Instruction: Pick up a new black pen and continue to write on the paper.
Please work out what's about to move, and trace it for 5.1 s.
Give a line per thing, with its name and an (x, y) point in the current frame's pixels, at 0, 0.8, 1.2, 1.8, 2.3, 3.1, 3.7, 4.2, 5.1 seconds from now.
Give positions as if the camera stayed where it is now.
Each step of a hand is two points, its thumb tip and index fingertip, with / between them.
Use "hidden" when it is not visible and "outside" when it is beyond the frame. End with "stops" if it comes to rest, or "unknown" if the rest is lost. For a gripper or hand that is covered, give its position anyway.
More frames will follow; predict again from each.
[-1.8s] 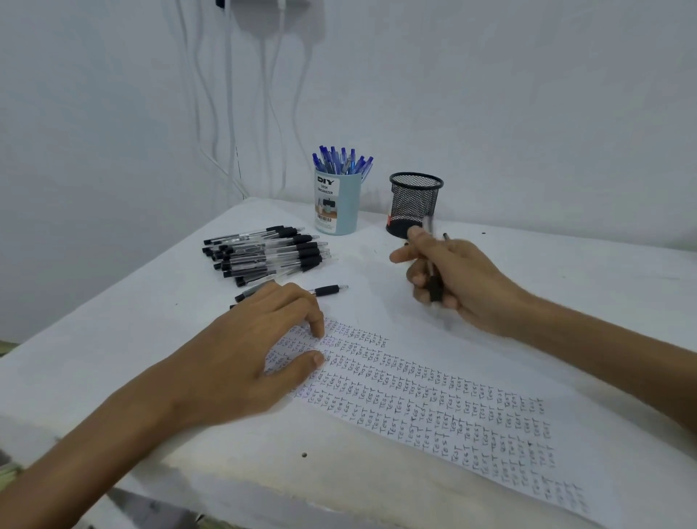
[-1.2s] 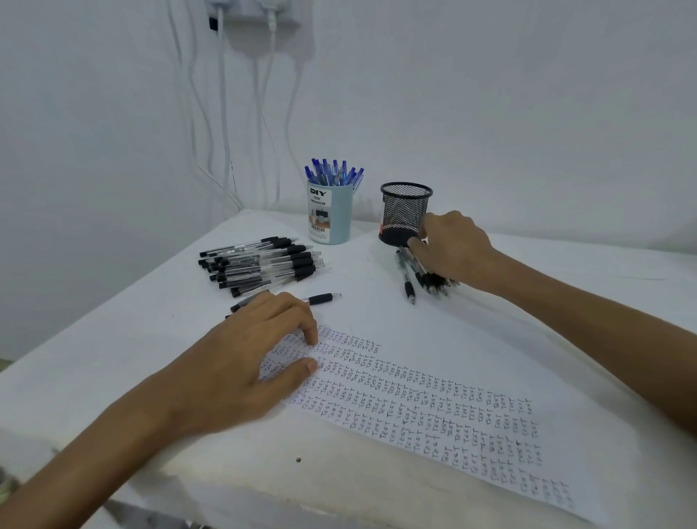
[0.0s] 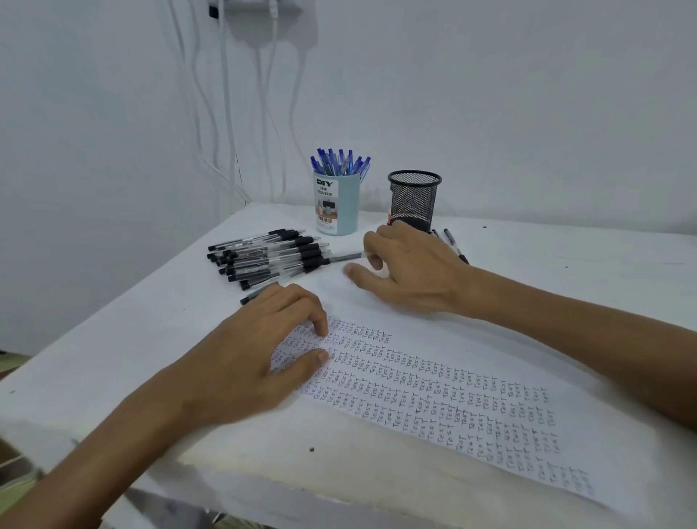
black pen with clear barrel: (357, 255) (426, 258) (426, 271) (424, 275) (424, 273) (427, 270) (423, 267) (414, 252) (402, 272)
left hand: (325, 351)/(327, 338) (339, 372)/(330, 334) stops
right hand: (349, 264)/(382, 265) (391, 264)/(380, 279) (391, 315)/(397, 321) (392, 322)/(400, 329) (393, 318)/(403, 327) (394, 314)/(404, 323) (391, 266)/(398, 260) (394, 238)/(424, 254) (300, 250)/(295, 237)

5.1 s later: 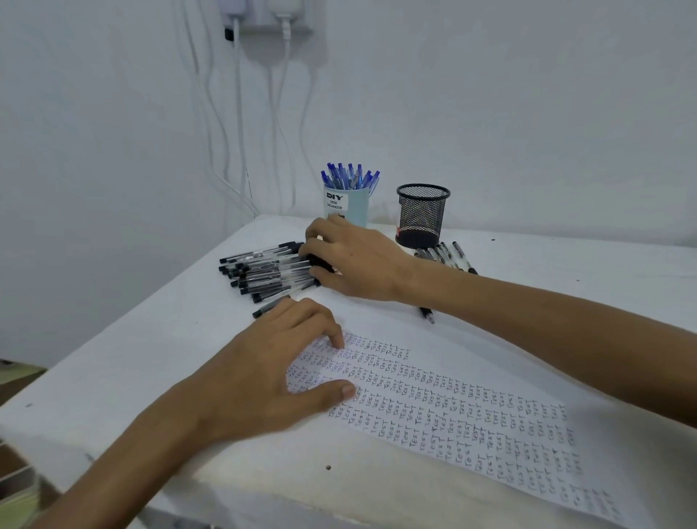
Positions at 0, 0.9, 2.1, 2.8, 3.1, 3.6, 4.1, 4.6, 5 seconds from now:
black pen with clear barrel: (296, 262) (376, 258) (448, 286) (443, 285) (443, 289) (443, 285) (451, 273) (443, 258) (437, 265)
right hand: (312, 263)/(307, 250) (352, 263)/(390, 266) (413, 334)/(416, 344) (411, 335)/(417, 346) (410, 337)/(417, 348) (413, 331)/(417, 343) (419, 296)/(423, 321) (434, 226)/(432, 258) (420, 254)/(440, 258)

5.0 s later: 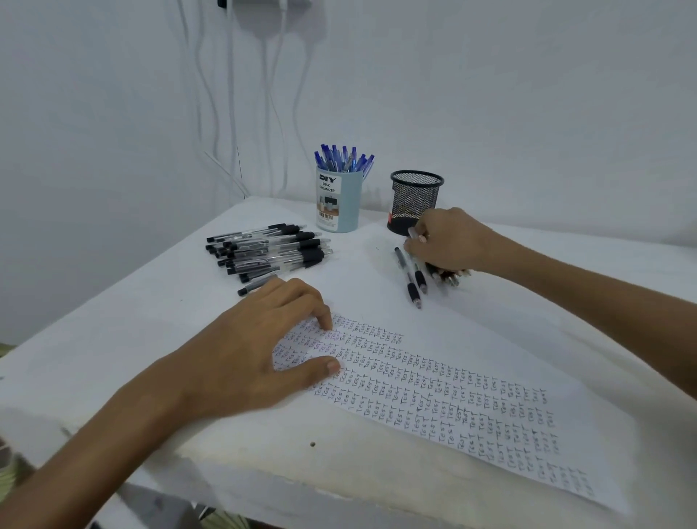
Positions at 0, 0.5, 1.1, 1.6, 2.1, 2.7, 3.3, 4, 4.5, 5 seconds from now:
black pen with clear barrel: hidden hidden hidden (259, 235) (339, 210) (414, 248) (439, 277) (437, 276) (438, 273) (439, 270)
left hand: (337, 361)/(331, 331) (336, 361)/(330, 331) (336, 358)/(332, 330) (334, 359)/(331, 330) (335, 358)/(331, 332) (342, 385)/(333, 334) stops
right hand: (411, 241)/(430, 245) (362, 230)/(369, 229) (294, 233)/(287, 219) (261, 230)/(267, 227) (313, 198)/(358, 230) (387, 217)/(368, 271) (403, 316)/(411, 325) (404, 316)/(410, 323) (403, 312)/(412, 323) (404, 309)/(414, 318)

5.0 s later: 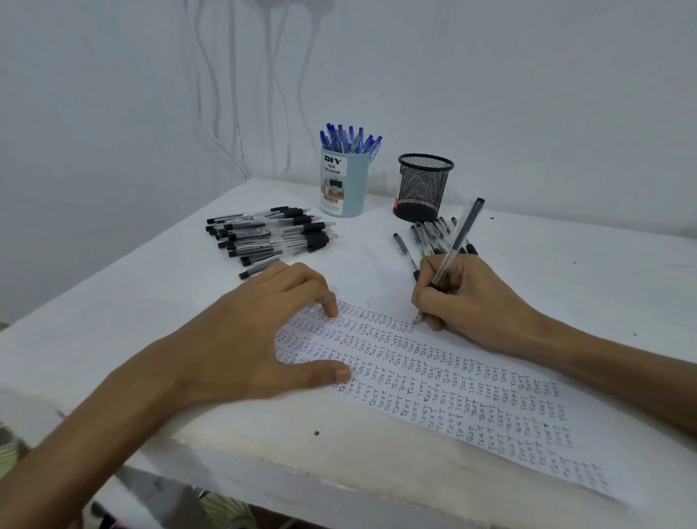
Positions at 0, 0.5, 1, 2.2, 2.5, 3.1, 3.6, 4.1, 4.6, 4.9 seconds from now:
black pen with clear barrel: (450, 256) (465, 243) (453, 227) hidden hidden hidden hidden hidden hidden hidden
black pen with clear barrel: hidden hidden hidden (297, 224) (337, 215) (392, 196) (452, 253) (463, 267) stops
left hand: (346, 375)/(339, 320) (346, 361)/(340, 318) (334, 335)/(332, 316) stops
right hand: (412, 296)/(422, 306) (435, 250)/(432, 281) (438, 212)/(423, 238) (318, 218)/(317, 212) (343, 213)/(348, 216) (372, 194)/(380, 233) (401, 284)/(412, 296) (423, 305)/(431, 313) stops

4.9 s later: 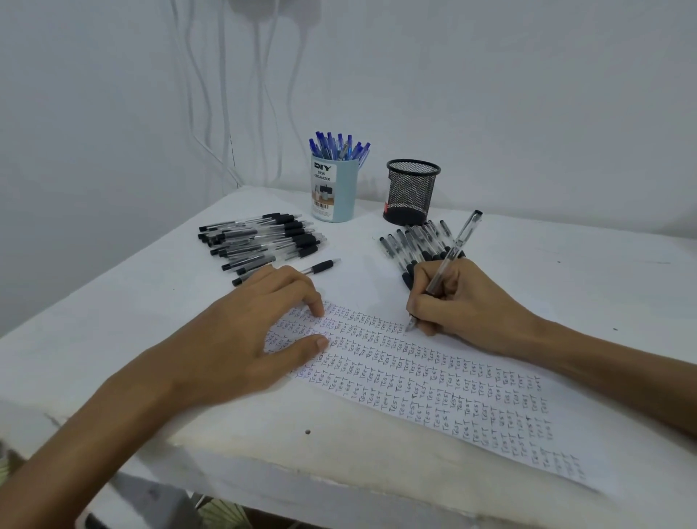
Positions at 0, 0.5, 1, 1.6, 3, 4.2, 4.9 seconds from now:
black pen with clear barrel: (302, 272) (302, 272) (302, 272) (302, 272) (299, 271) (415, 234) (455, 268)
right hand: (408, 303)/(418, 313) (408, 299)/(418, 308) (409, 296)/(418, 303) (416, 248)/(413, 264) (312, 271)/(301, 257) (412, 199)/(385, 248) (414, 302)/(423, 314)

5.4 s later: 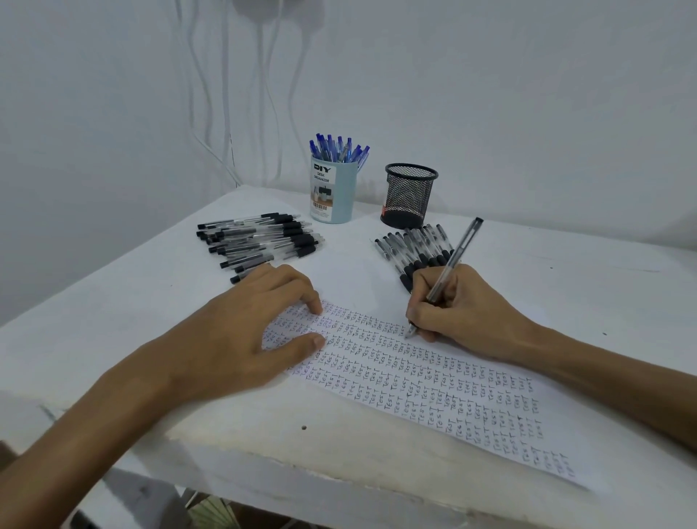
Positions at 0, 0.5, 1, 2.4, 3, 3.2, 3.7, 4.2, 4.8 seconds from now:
black pen with clear barrel: (446, 274) (448, 269) (447, 269) (434, 256) (421, 232) hidden hidden hidden hidden
black pen with clear barrel: hidden hidden hidden hidden hidden hidden (276, 243) (325, 228) (402, 230)
right hand: (409, 312)/(417, 320) (410, 305)/(417, 314) (409, 301)/(419, 313) (417, 230)/(408, 257) (399, 230)/(426, 239) (394, 230)/(424, 238) (295, 243)/(290, 233) (332, 233)/(329, 229) (394, 195)/(377, 249)

